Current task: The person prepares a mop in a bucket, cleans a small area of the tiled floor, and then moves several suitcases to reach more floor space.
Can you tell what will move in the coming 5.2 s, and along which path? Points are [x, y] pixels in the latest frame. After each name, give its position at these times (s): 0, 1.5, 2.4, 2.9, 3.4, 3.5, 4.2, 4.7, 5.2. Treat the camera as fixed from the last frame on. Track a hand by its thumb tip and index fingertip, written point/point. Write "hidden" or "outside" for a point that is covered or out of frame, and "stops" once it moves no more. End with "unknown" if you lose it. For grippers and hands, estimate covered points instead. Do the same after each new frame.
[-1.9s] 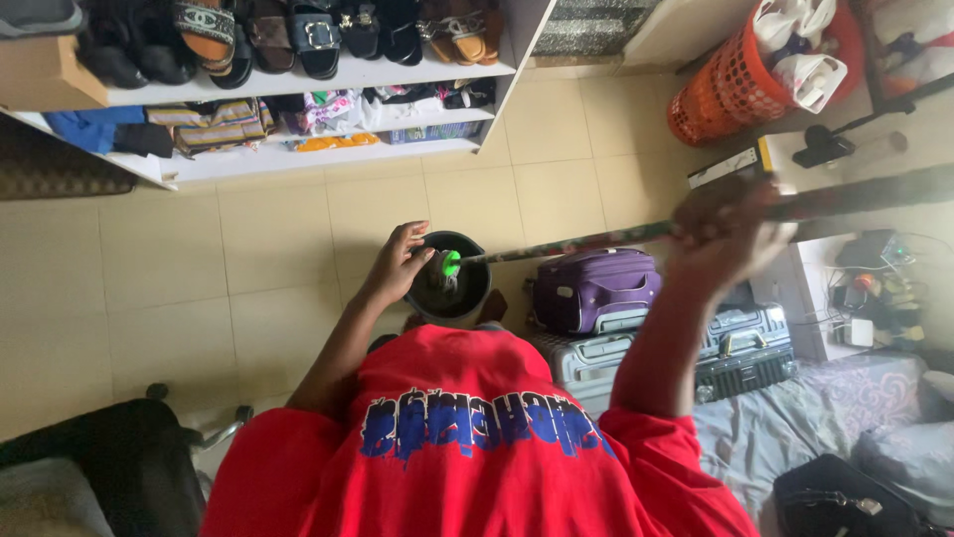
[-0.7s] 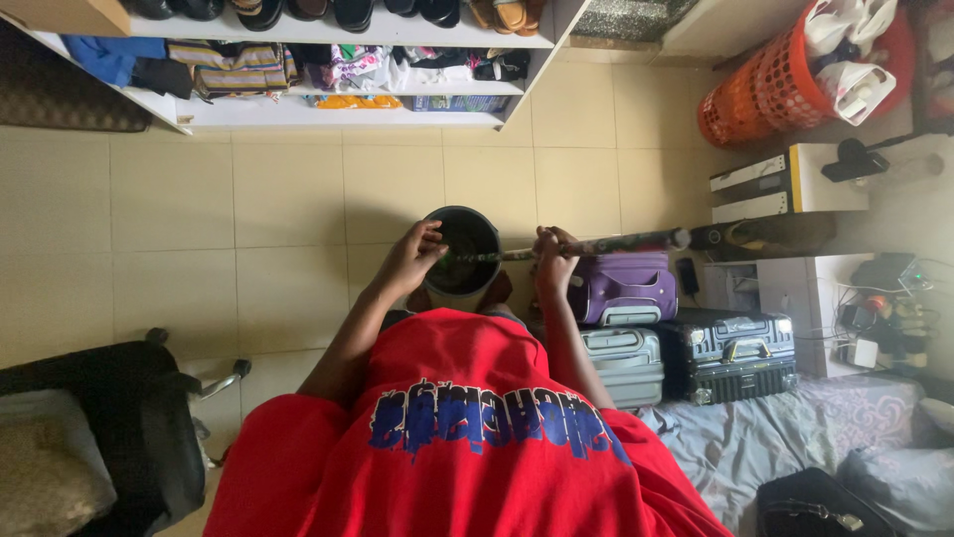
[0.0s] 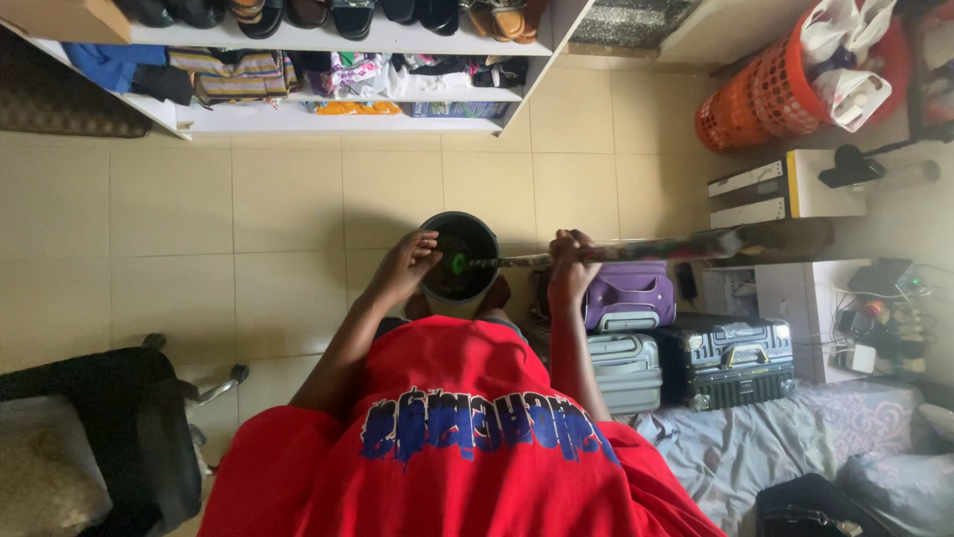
string mop with green patterned handle: [525, 261] [523, 247] [541, 269] [538, 304] [509, 308] [499, 302] [499, 322] [493, 334] [494, 341]
left hand: [438, 256]/[434, 235] [558, 259]/[534, 261] [563, 279]/[562, 265] [508, 285]/[509, 265] [466, 283]/[462, 274] [465, 291]/[461, 283] [466, 299]/[459, 299] [484, 303]/[473, 303] [496, 328]/[475, 301]
right hand: [561, 237]/[562, 253] [507, 236]/[497, 238] [504, 254]/[505, 244] [610, 345]/[590, 347] [521, 348]/[524, 337] [502, 331]/[504, 326] [504, 336]/[506, 346] [511, 366]/[507, 377] [502, 306]/[474, 316]

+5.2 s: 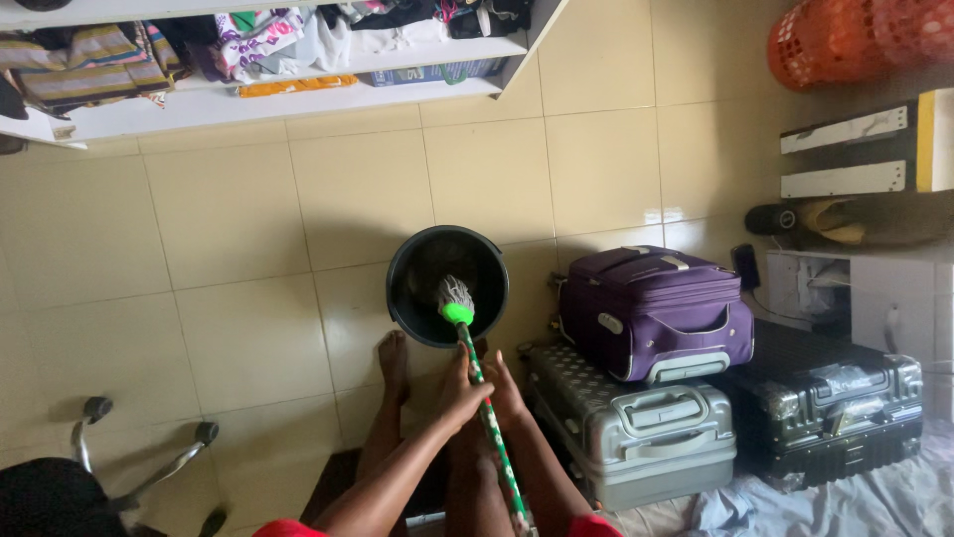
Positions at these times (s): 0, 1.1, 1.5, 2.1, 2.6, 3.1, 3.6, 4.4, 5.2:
string mop with green patterned handle: [486, 406] [471, 399] [463, 396] [461, 398] [471, 398] [465, 399] [452, 394] [446, 395] [478, 397]
left hand: [489, 387]/[460, 341] [443, 265]/[474, 275] [464, 260]/[464, 265] [459, 271]/[439, 250] [415, 271]/[456, 263] [461, 267]/[468, 262] [473, 260]/[471, 267] [479, 260]/[469, 279] [444, 276]/[460, 271]
right hand: [499, 354]/[457, 366] [467, 311]/[454, 306] [454, 299]/[445, 296] [452, 297]/[446, 301] [464, 310]/[454, 315] [457, 308]/[452, 307] [441, 297]/[437, 295] [435, 293]/[436, 296] [475, 314]/[447, 314]

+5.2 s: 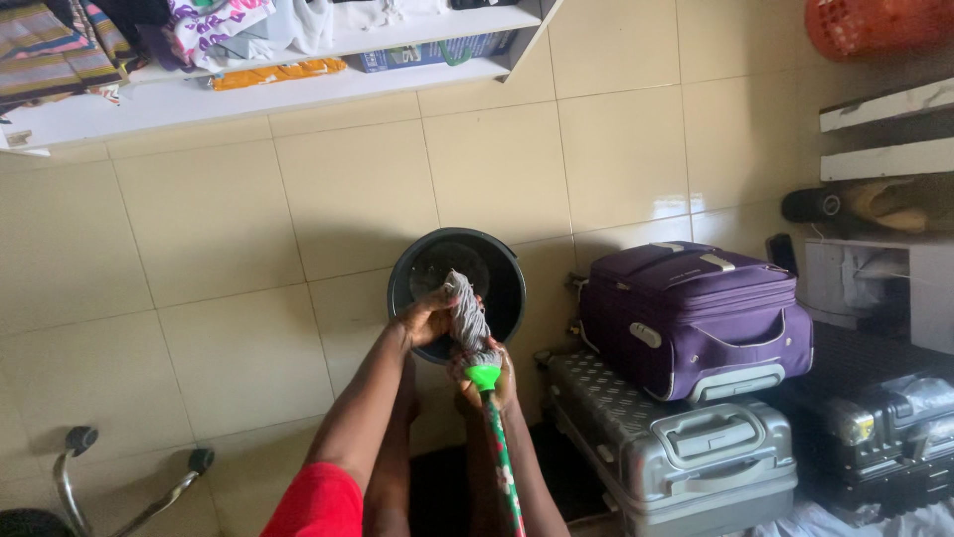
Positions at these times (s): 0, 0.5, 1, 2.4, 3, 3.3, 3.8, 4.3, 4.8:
string mop with green patterned handle: [498, 440] [486, 443] [475, 428] [507, 428] [491, 444] [482, 451] [502, 442] [685, 333] [662, 330]
left hand: [454, 295]/[473, 286] [495, 315]/[490, 312] [481, 271]/[469, 249] [472, 307]/[468, 312] [476, 349]/[459, 339] [467, 343]/[442, 336] [495, 388]/[480, 363] [521, 420]/[522, 391] outside
right hand: [491, 337]/[458, 339] [477, 345]/[455, 349] [457, 309]/[451, 308] [494, 318]/[491, 302] [488, 351]/[484, 332] [480, 417]/[472, 378] [507, 387]/[500, 385] [641, 387]/[643, 378] [638, 326]/[637, 327]

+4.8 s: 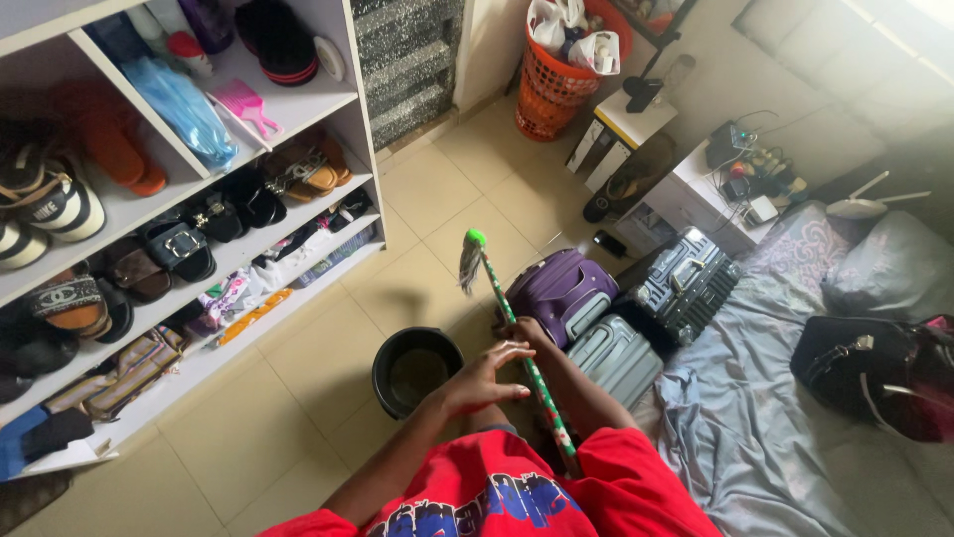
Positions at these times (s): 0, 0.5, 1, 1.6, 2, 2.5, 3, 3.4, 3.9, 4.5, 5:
string mop with green patterned handle: [510, 321] [541, 245] [543, 178] [537, 130] [488, 181] [445, 176] [466, 192] [484, 197] [476, 198] [472, 200] [538, 181]
left hand: [524, 394]/[532, 355] [589, 314]/[596, 278] [591, 242]/[586, 218] [564, 225]/[547, 205] [580, 236]/[561, 201] [521, 203]/[513, 212] [515, 200]/[503, 214] [516, 222]/[514, 230] [559, 220]/[556, 235] [513, 216]/[516, 227] [556, 202]/[558, 214]
right hand: [498, 326]/[500, 327] [534, 241]/[526, 250] [542, 213]/[540, 217] [532, 151]/[534, 156] [510, 223]/[514, 226] [467, 212]/[456, 199] [451, 229]/[461, 229] [474, 241]/[485, 240] [481, 235]/[485, 225] [458, 245]/[469, 244] [516, 225]/[524, 225]

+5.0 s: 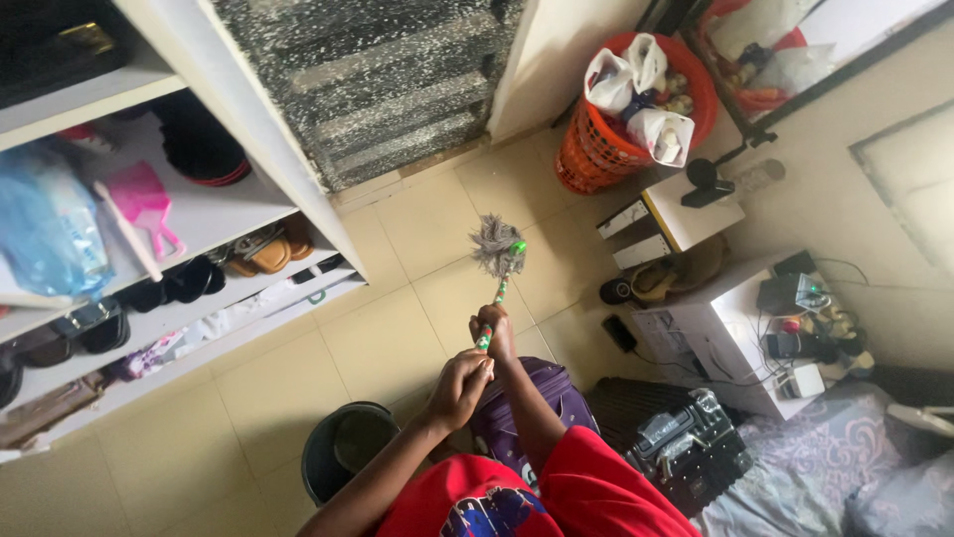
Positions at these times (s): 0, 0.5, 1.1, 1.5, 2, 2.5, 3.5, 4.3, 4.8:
string mop with green patterned handle: [501, 292] [598, 216] [623, 197] [568, 216] [521, 196] [533, 266] [660, 244] [663, 229] [646, 241]
left hand: [486, 359]/[489, 368] [566, 260]/[573, 265] [585, 216]/[587, 231] [579, 263]/[571, 282] [548, 253]/[529, 272] [552, 316]/[531, 338] [649, 294]/[625, 301] [636, 241]/[616, 253] [615, 261]/[600, 277]
right hand: [475, 319]/[483, 323] [551, 257]/[559, 251] [573, 223]/[588, 215] [525, 254]/[534, 260] [493, 236]/[507, 240] [490, 312]/[505, 318] [607, 267]/[616, 271] [618, 239]/[613, 243] [576, 254]/[588, 265]

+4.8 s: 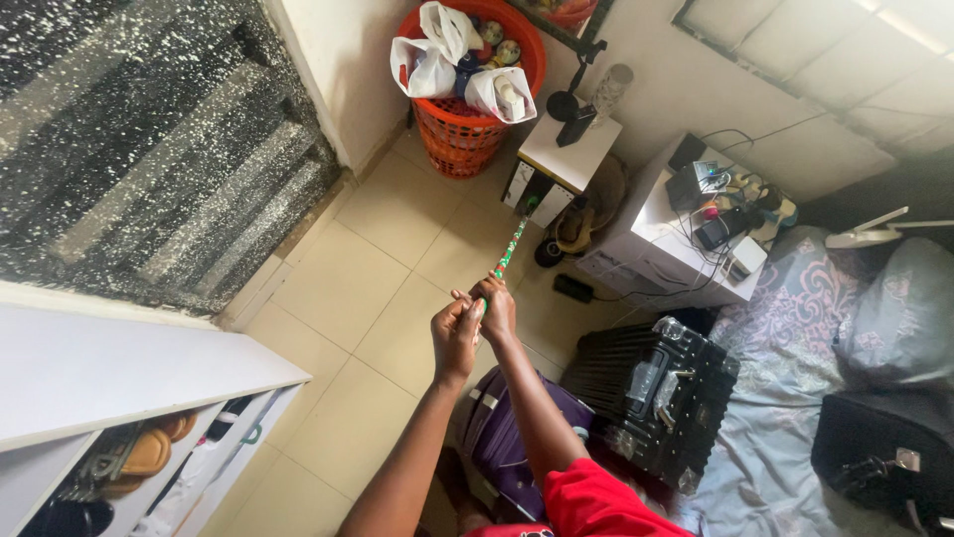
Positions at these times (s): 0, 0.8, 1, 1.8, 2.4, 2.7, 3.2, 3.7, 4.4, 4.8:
string mop with green patterned handle: [508, 254] [453, 436] [400, 517] [465, 411] [301, 505] outside [252, 511] [401, 508] outside outside
left hand: [478, 303]/[471, 327] outside outside [485, 525]/[482, 525] outside outside outside outside outside outside
right hand: [457, 294]/[477, 297] [412, 479]/[423, 475] outside/[411, 534] [454, 454]/[458, 447] [346, 530]/[347, 511] outside/[308, 529] [309, 499]/[303, 509] [366, 534]/[379, 525] outside outside

